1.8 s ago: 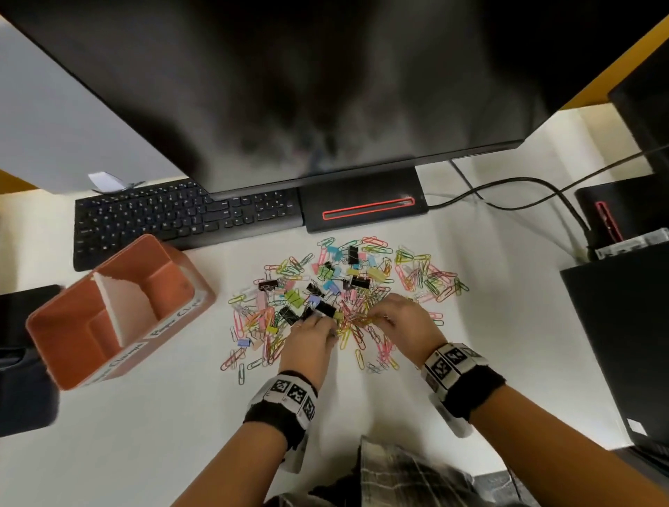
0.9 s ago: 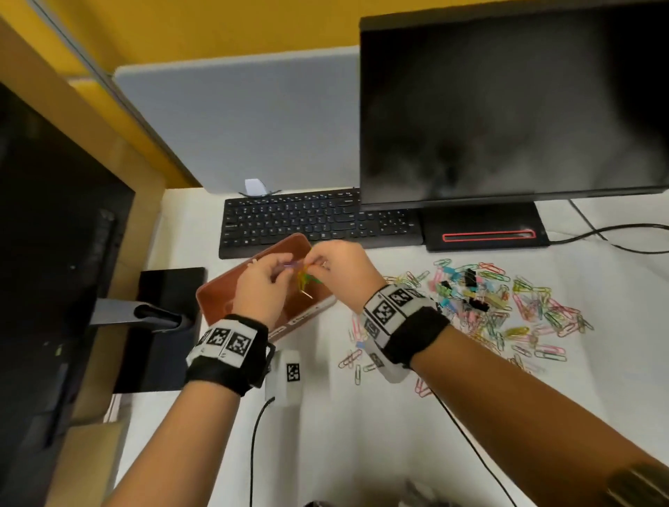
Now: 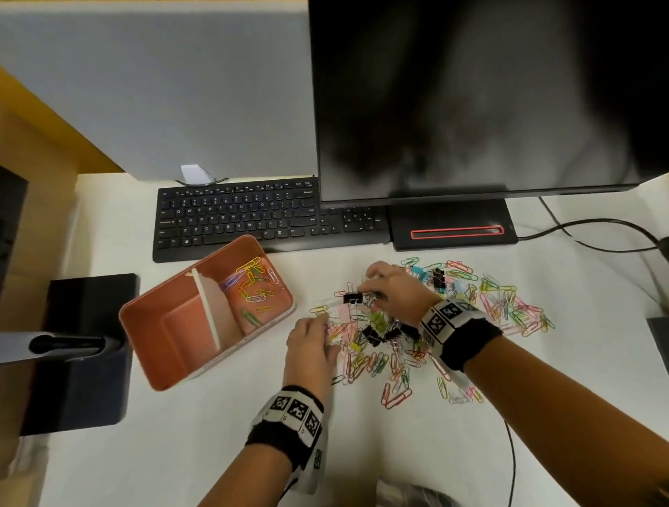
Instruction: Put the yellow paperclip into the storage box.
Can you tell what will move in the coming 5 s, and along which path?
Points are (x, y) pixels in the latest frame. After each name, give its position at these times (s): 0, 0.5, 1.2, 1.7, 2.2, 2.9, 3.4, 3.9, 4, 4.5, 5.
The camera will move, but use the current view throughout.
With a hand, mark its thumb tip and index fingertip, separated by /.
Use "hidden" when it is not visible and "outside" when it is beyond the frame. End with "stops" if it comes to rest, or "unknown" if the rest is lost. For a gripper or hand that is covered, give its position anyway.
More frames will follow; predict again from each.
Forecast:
yellow paperclip: hidden hidden (336, 339) (336, 345) (236, 304) hidden hidden hidden hidden hidden hidden
left hand: (333, 345)/(327, 312) (327, 346)/(323, 329) (319, 348)/(324, 346) (318, 358)/(324, 358) (230, 312)/(225, 302) (320, 344)/(332, 289) (334, 331)/(331, 316) (330, 330)/(328, 327) (327, 333)/(325, 330) (330, 342)/(337, 337) (335, 335)/(329, 339)
right hand: (374, 301)/(357, 292) (382, 315)/(386, 315) (375, 301)/(366, 288) (380, 306)/(375, 303) (268, 297)/(262, 286) (365, 303)/(359, 303) (372, 285)/(366, 280) (356, 292)/(353, 295) (363, 293)/(357, 300) (359, 299)/(338, 299) (363, 292)/(361, 294)

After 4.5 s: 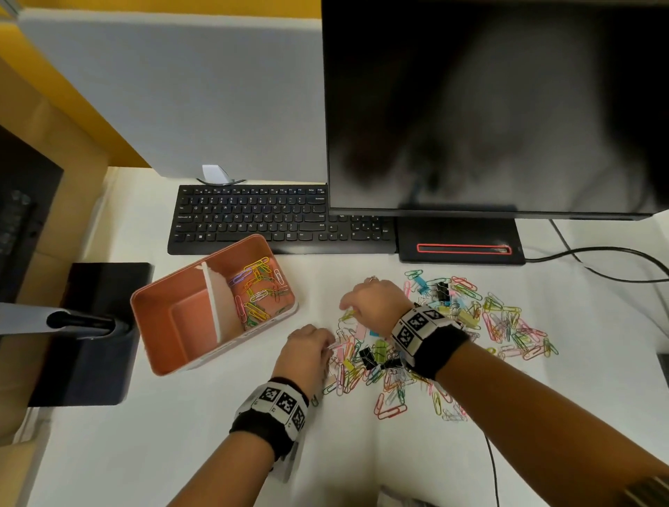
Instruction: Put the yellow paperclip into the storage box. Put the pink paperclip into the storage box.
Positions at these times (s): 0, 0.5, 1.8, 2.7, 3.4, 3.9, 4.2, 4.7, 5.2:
yellow paperclip: hidden hidden hidden (358, 352) (373, 346) (357, 335) (263, 287) hidden hidden
small blue binder clip: hidden hidden (315, 373) (308, 330) stops
left hand: (328, 346)/(335, 341) (333, 339)/(326, 342) (308, 385)/(307, 372) (332, 391)/(334, 372) (321, 372)/(326, 365) (312, 367)/(308, 368) (245, 311)/(232, 285) (351, 391)/(348, 349) (348, 375)/(350, 371)
right hand: (360, 306)/(340, 305) (364, 299)/(362, 301) (358, 385)/(348, 342) (361, 353)/(364, 350) (384, 350)/(379, 342) (369, 339)/(366, 336) (274, 299)/(267, 279) (384, 411)/(378, 354) (376, 365)/(377, 363)

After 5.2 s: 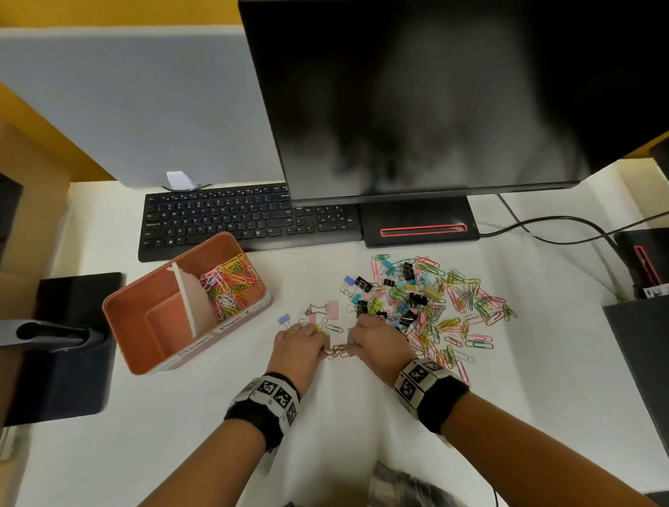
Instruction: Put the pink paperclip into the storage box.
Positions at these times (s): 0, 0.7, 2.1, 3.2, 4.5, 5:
left hand: (325, 358)/(327, 354) (275, 315)/(275, 316) (303, 355)/(308, 358) (323, 346)/(326, 345) (333, 349)/(339, 353) (344, 349)/(347, 347)
right hand: (351, 346)/(353, 344) (321, 301)/(322, 304) (328, 322)/(323, 302) (367, 345)/(366, 350) (374, 366)/(374, 365) (379, 347)/(373, 346)

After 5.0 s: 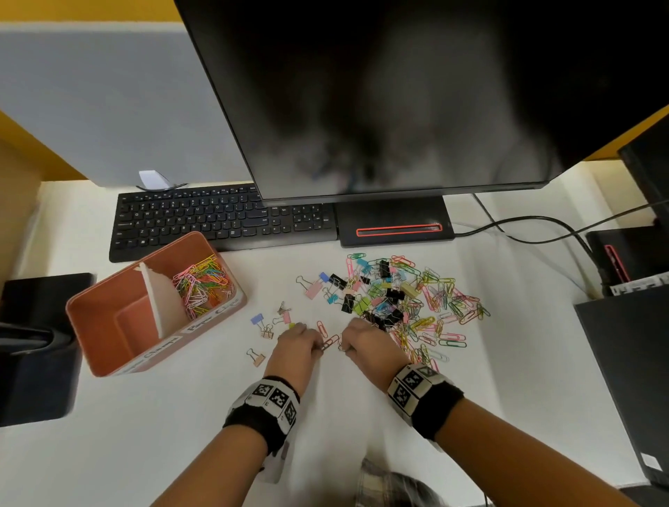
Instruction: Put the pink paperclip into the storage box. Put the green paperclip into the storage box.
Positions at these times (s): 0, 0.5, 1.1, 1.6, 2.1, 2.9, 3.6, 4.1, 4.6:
left hand: (318, 349)/(321, 347) (310, 349)/(324, 345) (184, 289)/(184, 286) (274, 325)/(278, 310) (363, 354)/(352, 322) (358, 345)/(352, 346) (306, 318)/(306, 321) (180, 282)/(184, 265) (361, 357)/(355, 326)
right hand: (352, 347)/(347, 346) (350, 341)/(344, 339) (246, 301)/(244, 304) (308, 336)/(305, 322) (397, 380)/(406, 339) (402, 342)/(401, 340) (350, 320)/(356, 322) (189, 260)/(191, 245) (378, 351)/(372, 312)

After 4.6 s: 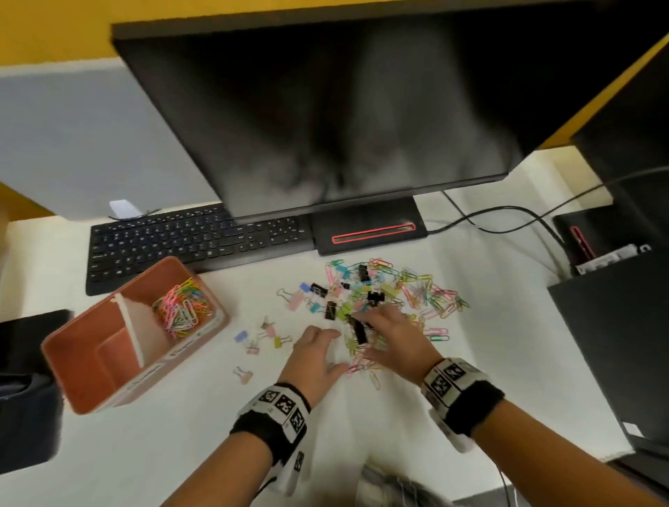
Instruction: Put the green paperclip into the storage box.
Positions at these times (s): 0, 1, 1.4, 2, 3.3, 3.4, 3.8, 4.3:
left hand: (348, 363)/(340, 332) (336, 344)/(330, 329) (370, 358)/(362, 325) (355, 335)/(355, 330) (140, 309)/(144, 286) (144, 304)/(151, 286) (313, 360)/(310, 340) (327, 345)/(324, 330)
right hand: (365, 354)/(355, 317) (404, 366)/(389, 331) (388, 345)/(385, 330) (387, 332)/(383, 329) (169, 290)/(172, 276) (196, 288)/(193, 286) (371, 373)/(374, 344) (377, 353)/(367, 337)

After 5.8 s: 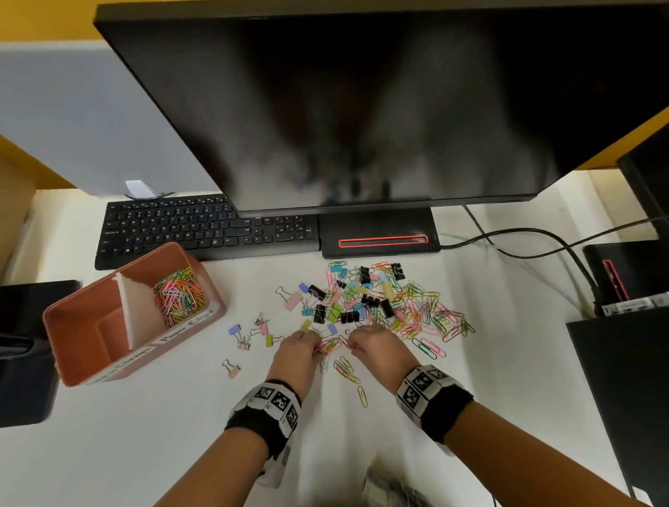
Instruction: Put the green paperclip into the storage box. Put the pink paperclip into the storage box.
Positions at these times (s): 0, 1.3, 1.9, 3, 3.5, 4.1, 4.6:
green paperclip: hidden hidden hidden hidden (351, 380) (352, 367) (279, 349)
left hand: (321, 349)/(321, 345) (251, 352)/(251, 338) (310, 372)/(307, 373) (324, 347)/(324, 354) (342, 385)/(338, 387) (340, 362)/(339, 368) (269, 359)/(262, 366)
right hand: (355, 346)/(350, 344) (336, 330)/(333, 320) (383, 404)/(386, 406) (380, 328)/(372, 319) (392, 344)/(388, 342) (393, 338)/(385, 336) (356, 334)/(354, 337)

